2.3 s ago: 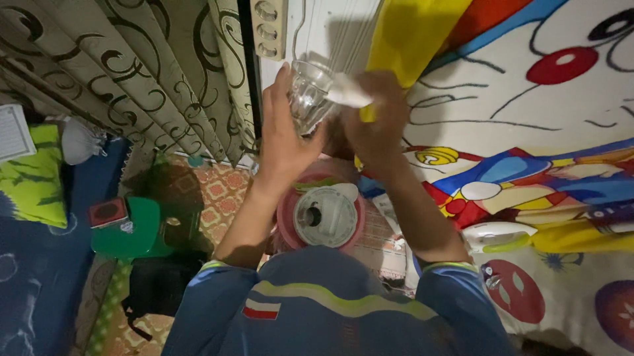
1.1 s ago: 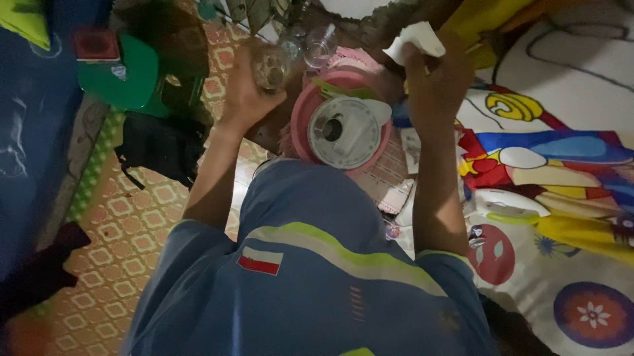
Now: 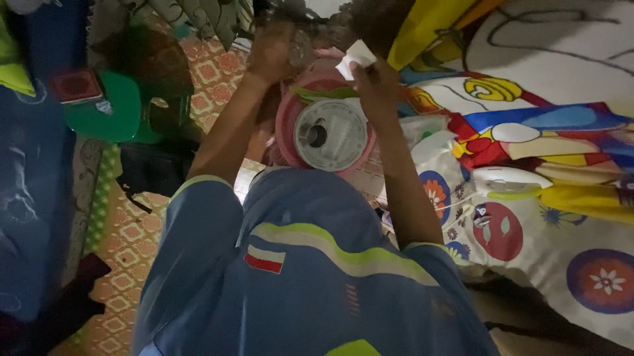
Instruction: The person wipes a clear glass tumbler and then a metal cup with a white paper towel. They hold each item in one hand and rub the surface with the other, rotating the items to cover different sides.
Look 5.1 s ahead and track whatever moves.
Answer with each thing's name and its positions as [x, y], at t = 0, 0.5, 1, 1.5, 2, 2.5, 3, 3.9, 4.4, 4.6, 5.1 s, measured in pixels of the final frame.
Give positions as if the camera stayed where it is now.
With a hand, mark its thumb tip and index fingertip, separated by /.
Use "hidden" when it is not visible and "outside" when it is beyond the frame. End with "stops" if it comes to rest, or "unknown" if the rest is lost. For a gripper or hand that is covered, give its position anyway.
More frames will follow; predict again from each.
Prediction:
metal cup with handle: [315, 134] [315, 134] [315, 134] [315, 134] [311, 132] [309, 126] [315, 54] [337, 29] [347, 23] [344, 19] [348, 44]
white paper towel: [356, 58] [333, 55] [318, 53] [322, 51] [361, 73] [372, 84] [352, 51] [358, 40] [354, 78] [357, 82] [399, 55]
left hand: [308, 60]/[293, 36] [267, 65]/[277, 29] [299, 64]/[287, 26] [301, 52]/[294, 30] [312, 151]/[311, 119] [317, 134]/[312, 109] [309, 64]/[301, 26] [295, 52]/outside [319, 55]/outside [315, 54]/outside [306, 62]/outside
right hand: [353, 64]/[357, 76] [328, 64]/[331, 58] [312, 60]/[311, 52] [322, 54]/[319, 53] [357, 77]/[361, 73] [368, 87]/[371, 81] [357, 69]/[363, 39] [348, 106]/[346, 35] [338, 100]/[351, 67] [351, 112]/[366, 72] [379, 133]/[382, 55]

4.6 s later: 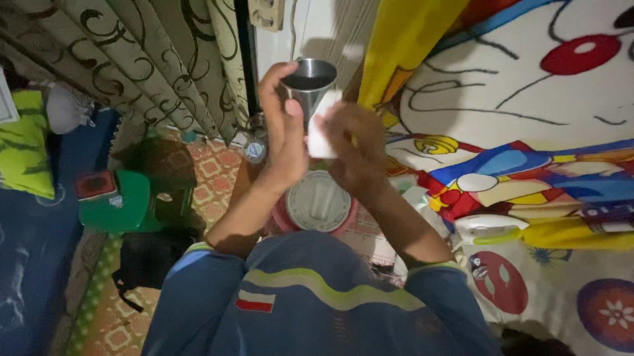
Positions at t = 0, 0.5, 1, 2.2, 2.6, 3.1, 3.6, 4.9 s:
metal cup with handle: [309, 89] [313, 102] [297, 98] [314, 92] [312, 85] [330, 104] [320, 95] [312, 96]
white paper towel: [323, 125] [344, 103] [329, 127] [350, 96] [348, 100] [363, 101] [358, 112] [347, 127]
left hand: [293, 108]/[294, 72] [287, 111]/[293, 75] [313, 125]/[280, 64] [330, 108]/[306, 67] [327, 107]/[300, 61] [340, 122]/[307, 79] [329, 114]/[304, 75] [308, 118]/[300, 74]
right hand: [322, 144]/[328, 118] [339, 150]/[335, 106] [333, 145]/[325, 118] [333, 114]/[344, 85] [335, 114]/[342, 90] [363, 120]/[356, 92] [356, 124]/[359, 94] [350, 136]/[345, 108]

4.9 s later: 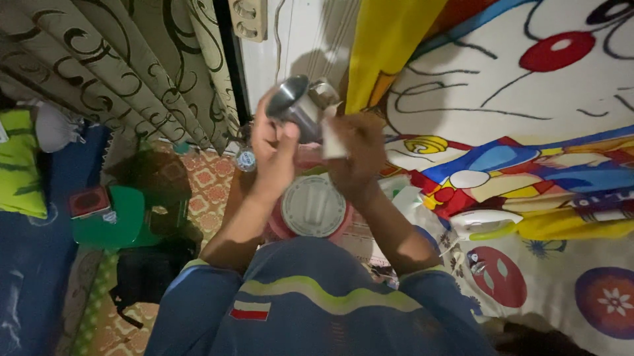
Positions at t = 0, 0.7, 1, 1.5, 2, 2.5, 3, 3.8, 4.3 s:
metal cup with handle: [296, 109] [300, 118] [250, 90] [284, 89] [293, 99] [299, 116] [319, 108] [323, 115] [310, 116]
white paper towel: [332, 136] [329, 127] [321, 146] [321, 122] [320, 133] [343, 120] [331, 148] [352, 129] [323, 161]
left hand: [293, 130]/[283, 87] [288, 122]/[298, 80] [215, 92]/[262, 65] [254, 99]/[287, 80] [271, 111]/[273, 88] [297, 127]/[274, 88] [305, 118]/[296, 78] [329, 138]/[312, 97] [308, 137]/[292, 81]
right hand: [335, 146]/[329, 119] [320, 141]/[324, 120] [319, 158]/[316, 139] [340, 141]/[326, 106] [317, 118]/[317, 106] [336, 108]/[337, 100] [332, 134]/[324, 128] [352, 130]/[343, 116] [335, 163]/[325, 150]

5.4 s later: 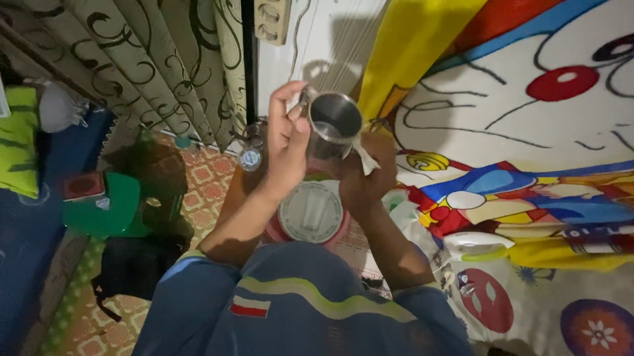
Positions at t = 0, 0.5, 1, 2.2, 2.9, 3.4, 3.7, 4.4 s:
metal cup with handle: [332, 125] [330, 139] [329, 116] [329, 116] [307, 105] [304, 109] [285, 120] [265, 131]
white paper towel: [366, 157] [367, 152] [376, 138] [363, 114] [372, 102] [367, 103] [362, 110] [357, 112]
left hand: [300, 123]/[302, 87] [360, 170]/[316, 108] [325, 138]/[320, 82] [327, 127]/[327, 96] [317, 120]/[284, 80] [315, 129]/[281, 83] [306, 135]/[260, 94] [292, 143]/[243, 100]
right hand: [360, 145]/[358, 142] [350, 146]/[357, 134] [387, 140]/[378, 128] [370, 128]/[356, 122] [382, 115]/[367, 100] [383, 114]/[356, 100] [376, 119]/[365, 102] [374, 127]/[362, 116]

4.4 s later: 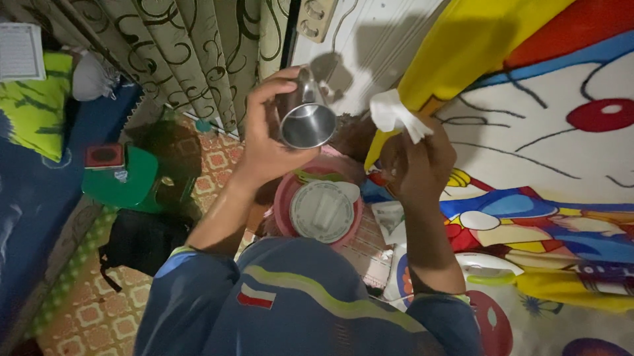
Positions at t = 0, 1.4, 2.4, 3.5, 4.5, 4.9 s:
metal cup with handle: [304, 119] [332, 114] [366, 142] [363, 129] [341, 115] [357, 123]
white paper towel: [396, 115] hidden [390, 108] [391, 132] [364, 136] [382, 136]
left hand: [327, 135]/[290, 85] [331, 125]/[331, 103] [369, 173]/[353, 121] [356, 152]/[355, 108] [363, 133]/[318, 100] [355, 139]/[321, 88]
right hand: [411, 132]/[401, 119] [331, 146]/[345, 145] [390, 154]/[397, 130] [388, 138]/[387, 112] [367, 157]/[369, 125] [383, 137]/[387, 114]

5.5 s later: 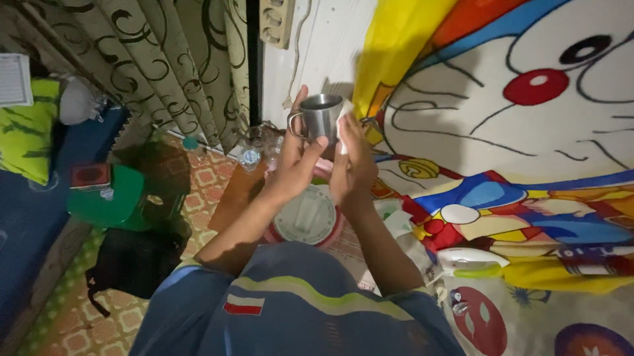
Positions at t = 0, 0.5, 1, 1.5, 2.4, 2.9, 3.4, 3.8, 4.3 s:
metal cup with handle: [321, 119] [320, 113] [327, 125] [327, 129] [307, 135] [293, 145] [295, 148] [296, 148] [304, 151]
white paper towel: [344, 124] [329, 136] [337, 133] [342, 136] [384, 146] [351, 147] [324, 147] [326, 150] [331, 162]
left hand: [327, 141]/[304, 92] [312, 130]/[305, 93] [322, 142]/[321, 107] [304, 130]/[311, 100] [287, 143]/[306, 106] [292, 137]/[305, 125] [292, 162]/[298, 123] [295, 163]/[298, 125] [310, 170]/[306, 126]
right hand: [340, 147]/[341, 121] [330, 154]/[330, 128] [329, 148]/[339, 133] [334, 141]/[343, 126] [388, 145]/[382, 132] [309, 157]/[322, 173] [336, 157]/[326, 160] [342, 146]/[331, 175] [333, 163]/[332, 161]

